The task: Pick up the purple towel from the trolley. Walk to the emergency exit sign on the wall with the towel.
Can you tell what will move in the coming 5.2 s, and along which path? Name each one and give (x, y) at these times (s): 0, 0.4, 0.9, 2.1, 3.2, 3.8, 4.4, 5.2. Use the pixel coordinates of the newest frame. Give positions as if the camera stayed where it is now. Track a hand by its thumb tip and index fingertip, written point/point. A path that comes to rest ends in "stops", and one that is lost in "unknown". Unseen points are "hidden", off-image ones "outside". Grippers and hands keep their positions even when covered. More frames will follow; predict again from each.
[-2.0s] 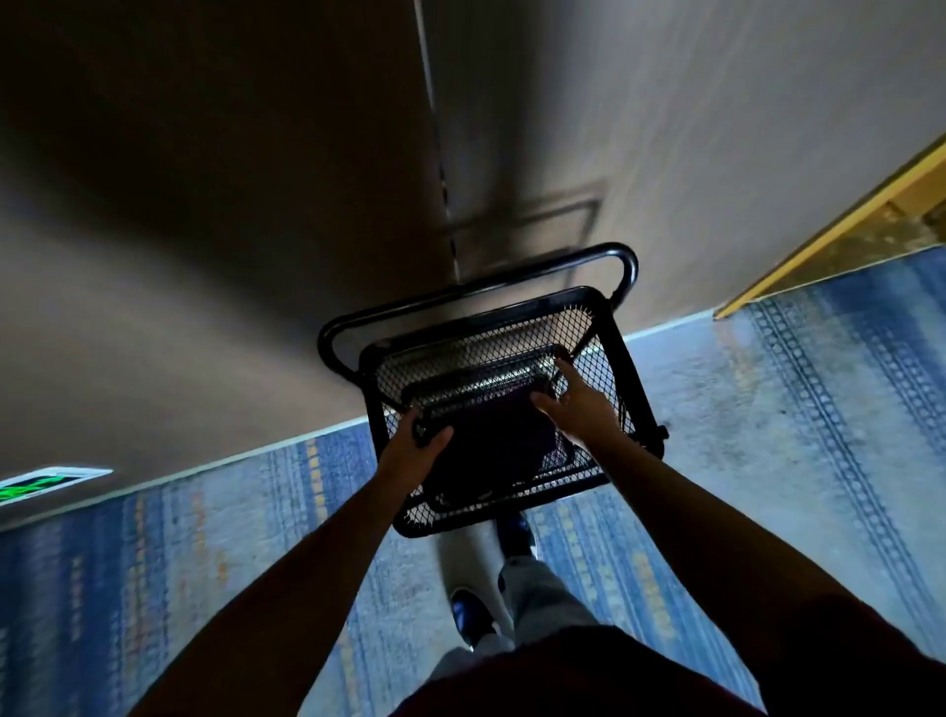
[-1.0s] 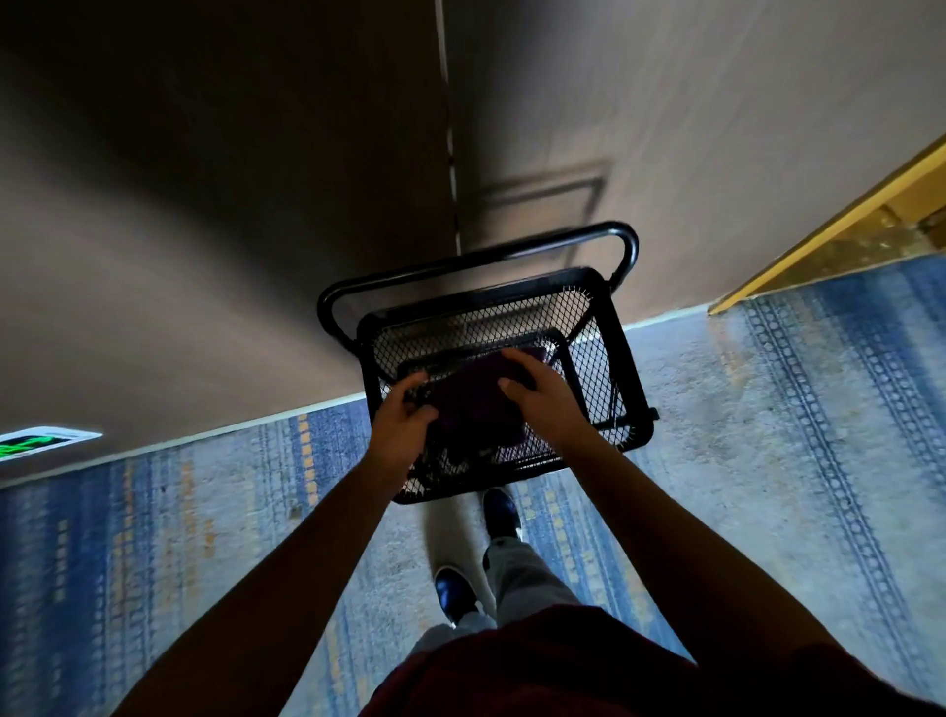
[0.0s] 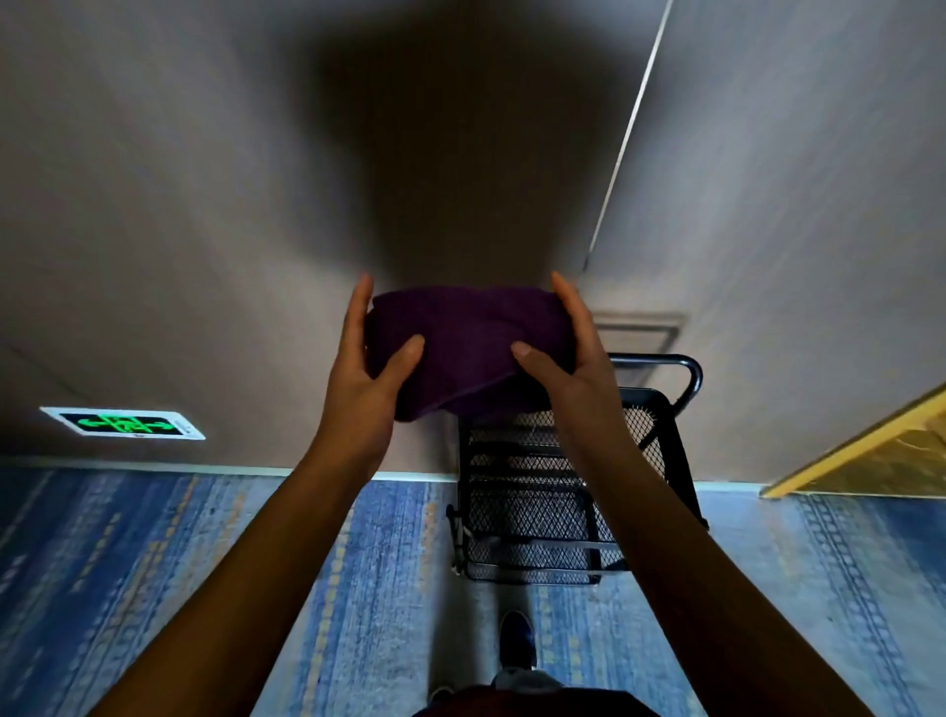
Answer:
purple towel: (467, 350) (433, 375) (363, 403) outside outside outside outside outside
left hand: (421, 338)/(367, 273) (385, 347)/(392, 303) (320, 409)/(303, 376) outside outside outside outside outside
right hand: (514, 344)/(554, 272) (467, 369)/(473, 306) (395, 373)/(381, 326) outside outside outside outside outside

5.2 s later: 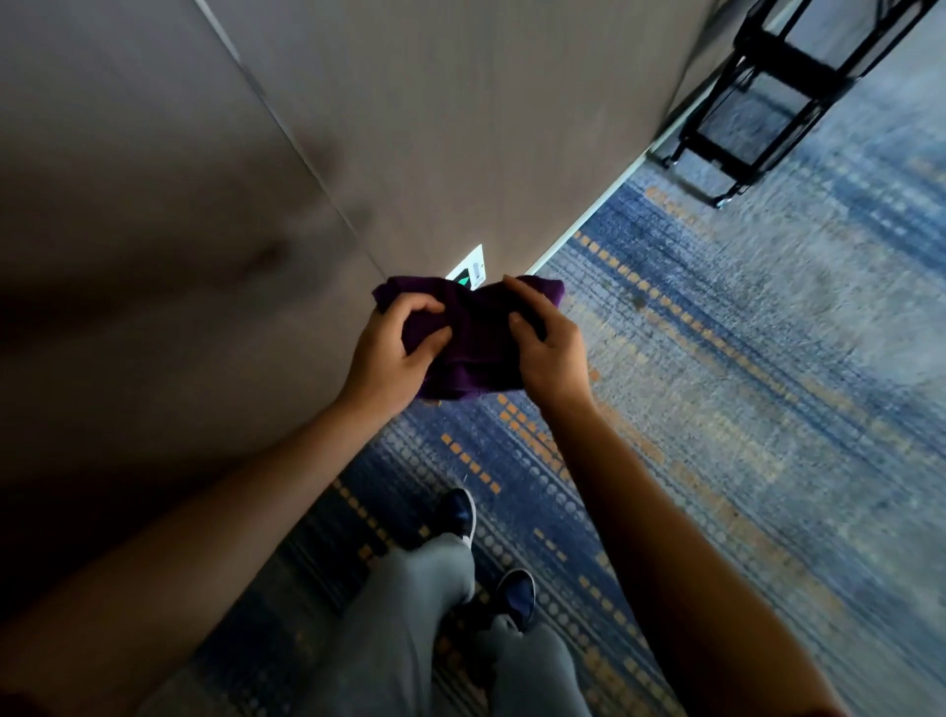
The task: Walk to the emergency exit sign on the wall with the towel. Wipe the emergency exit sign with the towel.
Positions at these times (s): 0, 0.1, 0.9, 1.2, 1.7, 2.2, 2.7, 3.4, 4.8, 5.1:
purple towel: (471, 336) (472, 339) (481, 322) (477, 322) (468, 306) (468, 303) (471, 318) (488, 302) (504, 294) (488, 268)
left hand: (441, 331)/(436, 310) (442, 331)/(437, 314) (465, 318)/(465, 305) (463, 320)/(465, 309) (454, 306)/(460, 296) (457, 301)/(453, 274) (463, 301)/(471, 281) (482, 291)/(477, 252) (468, 258)/(481, 219) (444, 257)/(461, 215)
right hand: (512, 321)/(505, 282) (512, 321)/(504, 285) (507, 314)/(497, 298) (500, 311)/(493, 297) (488, 297)/(487, 280) (488, 293)/(494, 273) (514, 299)/(523, 284) (488, 298)/(502, 275) (508, 292)/(524, 265) (489, 269)/(512, 242)

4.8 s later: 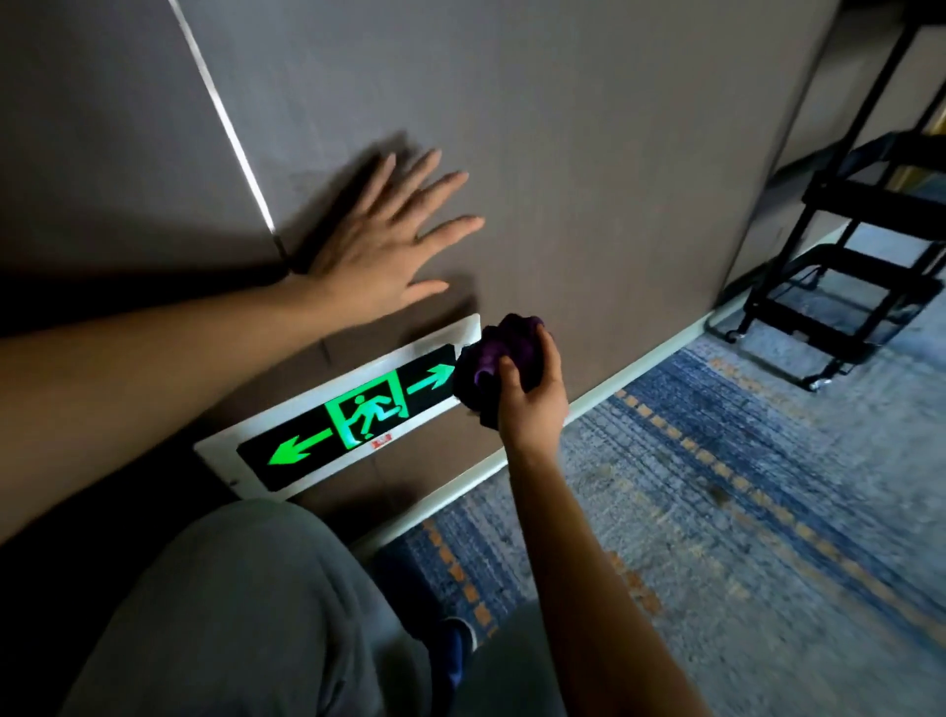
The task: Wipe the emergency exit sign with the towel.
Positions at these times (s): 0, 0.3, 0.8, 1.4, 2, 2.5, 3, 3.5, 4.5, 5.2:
purple towel: (498, 367) (482, 338) (437, 346) (485, 344) (452, 354) (467, 344) (405, 371) (430, 357) (351, 381) (323, 405)
left hand: (442, 278)/(468, 207) (409, 287)/(443, 214) (404, 290)/(436, 232) (402, 291)/(432, 236) (407, 291)/(436, 239) (405, 286)/(430, 240) (360, 304)/(386, 256) (306, 330)/(337, 270) (216, 334)/(240, 293) (222, 328)/(239, 301)
right hand: (503, 362)/(536, 325) (483, 336)/(523, 304) (438, 341)/(472, 324) (485, 331)/(520, 316) (451, 352)/(490, 327) (464, 334)/(493, 314) (397, 365)/(423, 341) (436, 345)/(477, 321) (349, 377)/(380, 343) (322, 396)/(356, 370)

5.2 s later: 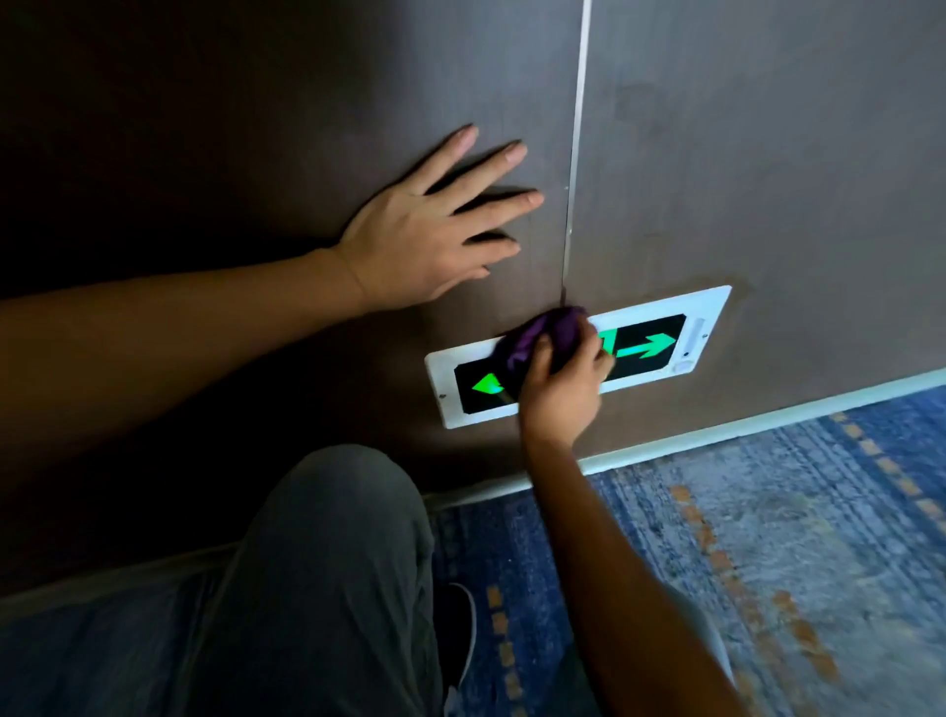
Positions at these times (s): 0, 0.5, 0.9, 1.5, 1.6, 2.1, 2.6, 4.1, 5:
purple towel: (541, 349) (561, 363) (536, 357) (449, 376) (443, 375) (440, 382) (453, 396) (457, 420) (453, 421)
left hand: (489, 251)/(510, 226) (488, 249)/(507, 228) (492, 250)/(505, 230) (494, 249)/(503, 235) (495, 248)/(503, 235) (491, 257)/(499, 248) (436, 289)/(468, 237) stops
right hand: (545, 340)/(580, 321) (576, 354)/(611, 332) (538, 350)/(575, 322) (425, 392)/(450, 350) (432, 374)/(458, 334) (419, 408)/(431, 359) (439, 415)/(452, 366) (443, 441)/(444, 399) (442, 448)/(438, 406)

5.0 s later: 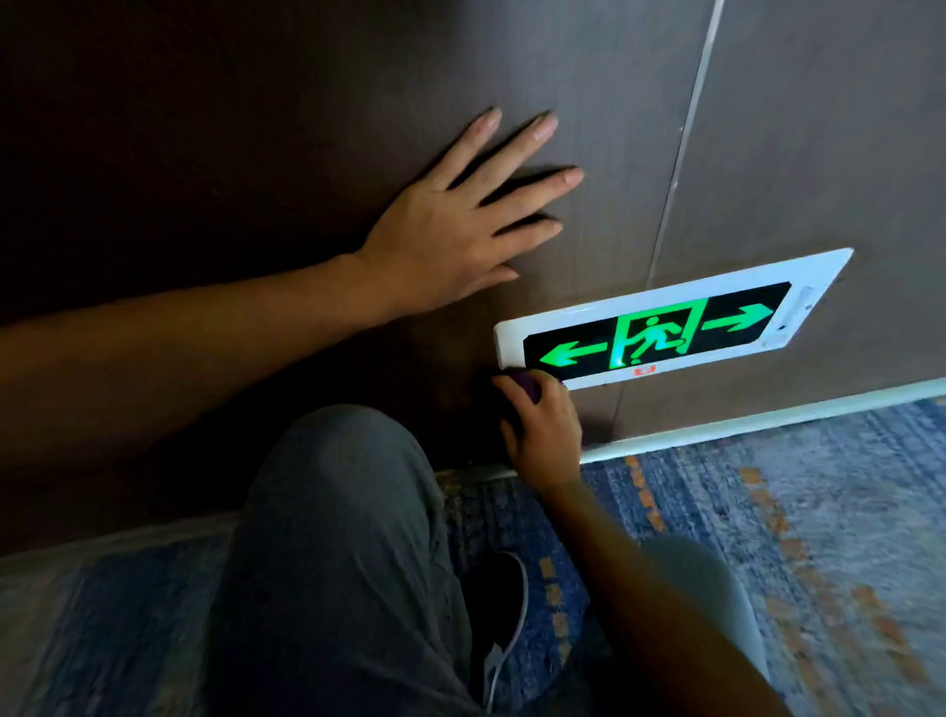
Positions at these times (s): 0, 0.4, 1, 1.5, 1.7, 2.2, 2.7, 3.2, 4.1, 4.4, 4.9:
purple towel: (516, 395) (590, 400) (586, 392) (641, 437) (686, 450) (725, 432) (769, 372) (757, 364) (799, 342) (759, 368) (796, 311)
left hand: (512, 250)/(550, 196) (514, 251)/(545, 198) (565, 276)/(624, 221) (572, 289)/(633, 229) (597, 279)/(635, 223) (716, 263)/(772, 187) (699, 265)/(761, 201) (717, 249)/(755, 201) (714, 246)/(747, 199) stops
right hand: (503, 422)/(501, 378) (583, 414)/(593, 373) (585, 407)/(589, 368) (648, 418)/(673, 397) (707, 430)/(734, 402) (752, 414)/(774, 396) (801, 358)/(822, 346) (786, 359)/(787, 337) (829, 331)/(849, 315) (772, 357)/(781, 340) (813, 299)/(837, 268)

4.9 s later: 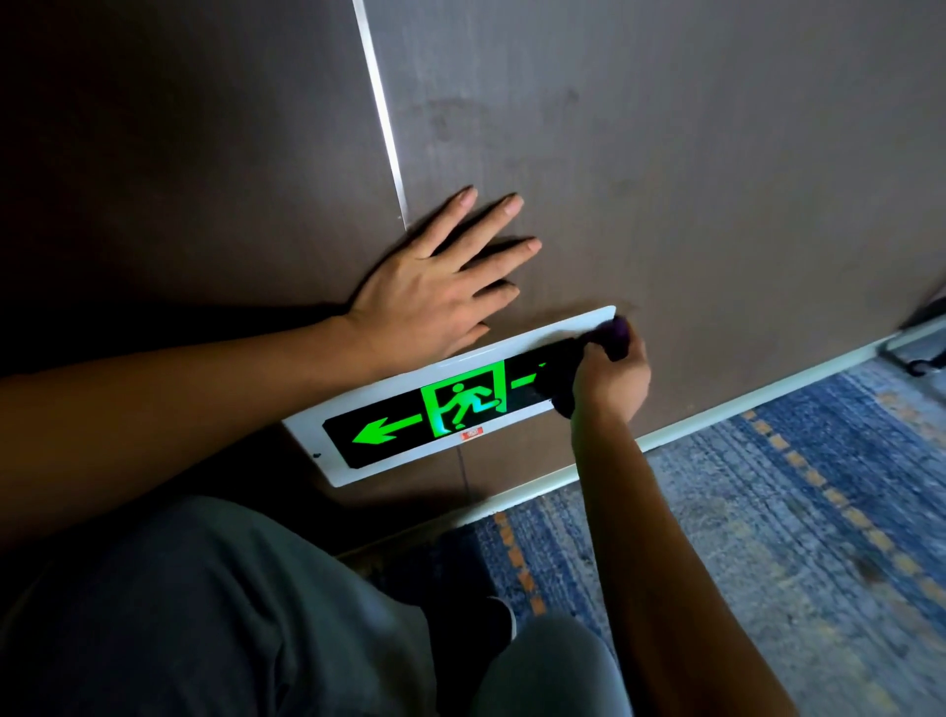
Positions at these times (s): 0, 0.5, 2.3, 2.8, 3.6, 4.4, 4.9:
purple towel: (585, 362) (592, 356) (395, 472) (531, 423) (586, 366) (591, 344) (558, 415)
left hand: (486, 316)/(505, 274) (483, 318)/(504, 280) (396, 352)/(434, 294) (394, 351)/(433, 292) (395, 348)/(433, 293) (408, 349)/(443, 299) (411, 349)/(440, 299)
right hand: (595, 351)/(611, 321) (598, 352)/(635, 322) (392, 471)/(438, 447) (541, 416)/(569, 398) (596, 356)/(624, 344) (604, 340)/(632, 308) (572, 404)/(599, 385)

